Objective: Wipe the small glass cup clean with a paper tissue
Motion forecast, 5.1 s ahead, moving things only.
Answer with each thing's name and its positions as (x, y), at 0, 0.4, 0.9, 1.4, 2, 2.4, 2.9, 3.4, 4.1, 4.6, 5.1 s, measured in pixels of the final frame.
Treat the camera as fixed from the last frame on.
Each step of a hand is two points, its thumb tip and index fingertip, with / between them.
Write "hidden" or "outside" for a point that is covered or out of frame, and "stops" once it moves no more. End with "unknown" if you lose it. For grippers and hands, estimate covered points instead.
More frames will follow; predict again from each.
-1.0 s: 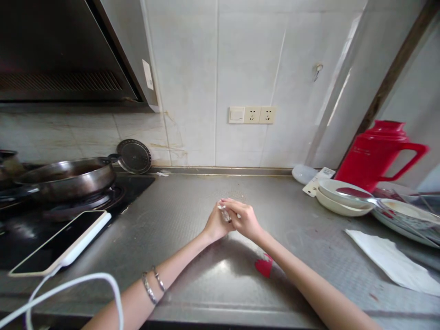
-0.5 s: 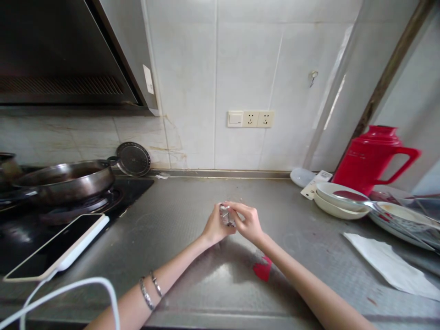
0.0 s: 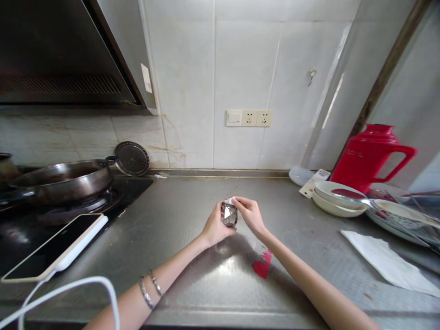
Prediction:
left hand: (235, 231)/(228, 203) (238, 226)/(227, 203) (236, 222)/(227, 205) (237, 223)/(227, 207) (236, 224)/(226, 206) (236, 224)/(227, 208) (236, 227)/(229, 208) (237, 228)/(230, 210) (238, 225)/(230, 210) stops
right hand: (232, 200)/(226, 201) (230, 208)/(222, 204) (234, 207)/(227, 208) (236, 203)/(230, 205) (236, 204)/(229, 205) (234, 213)/(225, 211) (233, 215)/(222, 211) (232, 212)/(222, 208) (233, 205)/(226, 204) (236, 208)/(225, 204) (236, 204)/(228, 200)

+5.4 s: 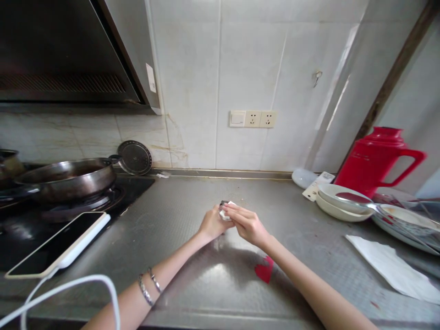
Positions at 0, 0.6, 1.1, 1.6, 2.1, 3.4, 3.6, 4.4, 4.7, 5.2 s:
small glass cup: (225, 211) (226, 212) (227, 211) (226, 210) (227, 210) (227, 209) (227, 208) (230, 204) (233, 205) (229, 210)
small folded paper tissue: (226, 212) (228, 210) (228, 208) (229, 206) (231, 206) (231, 205) (231, 204) (235, 194) (238, 196) (234, 199)
left hand: (236, 221)/(231, 215) (236, 220)/(231, 218) (237, 219)/(231, 216) (237, 218)/(230, 214) (238, 219)/(230, 215) (238, 215)/(232, 213) (238, 216)/(232, 215) (235, 212)/(234, 207) (237, 227)/(218, 191) (238, 226)/(229, 204)
right hand: (234, 218)/(221, 214) (238, 215)/(225, 211) (239, 212)/(227, 207) (239, 211)/(228, 205) (240, 209)/(230, 206) (242, 211)/(230, 208) (241, 208)/(231, 203) (229, 219)/(232, 196) (230, 215)/(233, 197) (235, 206)/(230, 201)

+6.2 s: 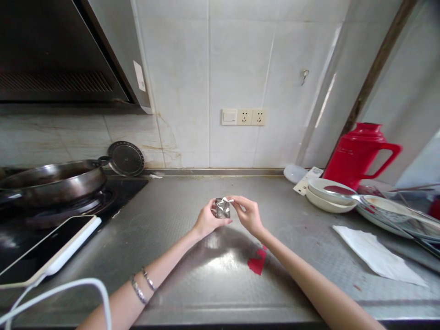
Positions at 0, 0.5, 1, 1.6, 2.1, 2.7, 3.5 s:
small folded paper tissue: (228, 200) (227, 201) (227, 202) (222, 208) (221, 208) (225, 200) (222, 206)
right hand: (232, 201)/(226, 202) (232, 203)/(225, 203) (231, 201)/(224, 204) (233, 211)/(220, 208) (231, 213)/(218, 209) (235, 205)/(224, 201) (233, 211)/(220, 208)

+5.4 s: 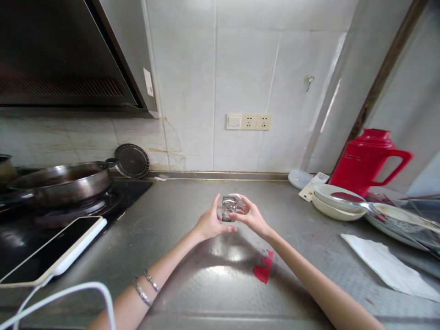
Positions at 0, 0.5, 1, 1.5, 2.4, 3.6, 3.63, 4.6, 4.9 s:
small glass cup: (231, 207) (226, 210) (226, 214) (226, 215) (223, 205) (222, 207) (222, 207) (226, 212) (227, 212)
small folded paper tissue: (237, 197) (231, 208) (234, 207) (233, 204) (229, 197) (228, 199) stops
right hand: (230, 216)/(231, 197) (230, 212)/(226, 200) (236, 204)/(232, 207) (236, 204)/(232, 207) (233, 199)/(228, 201) (232, 202)/(225, 201) stops

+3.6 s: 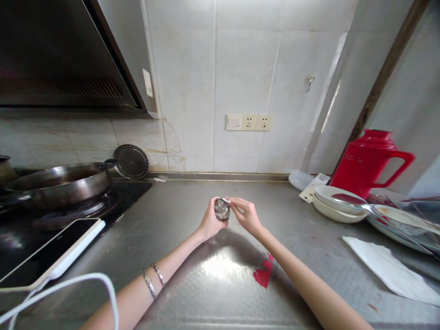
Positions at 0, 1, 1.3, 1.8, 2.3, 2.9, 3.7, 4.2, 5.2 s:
left hand: (228, 223)/(221, 200) (230, 227)/(227, 204) (230, 228)/(228, 204) (235, 224)/(225, 202) (234, 222)/(225, 203) (233, 222)/(224, 204) (235, 218)/(225, 205) (233, 212)/(227, 206) (233, 220)/(225, 206)

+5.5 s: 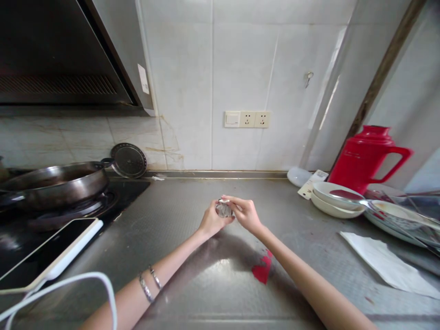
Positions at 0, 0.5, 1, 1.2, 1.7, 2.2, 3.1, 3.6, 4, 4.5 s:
left hand: (233, 217)/(225, 205) (235, 218)/(225, 203) (233, 217)/(224, 202) (235, 217)/(225, 203) (234, 214)/(224, 204) (228, 206)/(225, 204) (232, 221)/(221, 195) (235, 225)/(225, 202) (232, 220)/(221, 201) (231, 221)/(221, 201)
right hand: (229, 203)/(221, 201) (232, 202)/(223, 199) (230, 208)/(218, 206) (232, 201)/(224, 199) (232, 199)/(225, 197) (223, 222)/(220, 195) (220, 213)/(220, 197) (230, 197)/(228, 202) (229, 202)/(224, 204) (228, 207)/(222, 208)

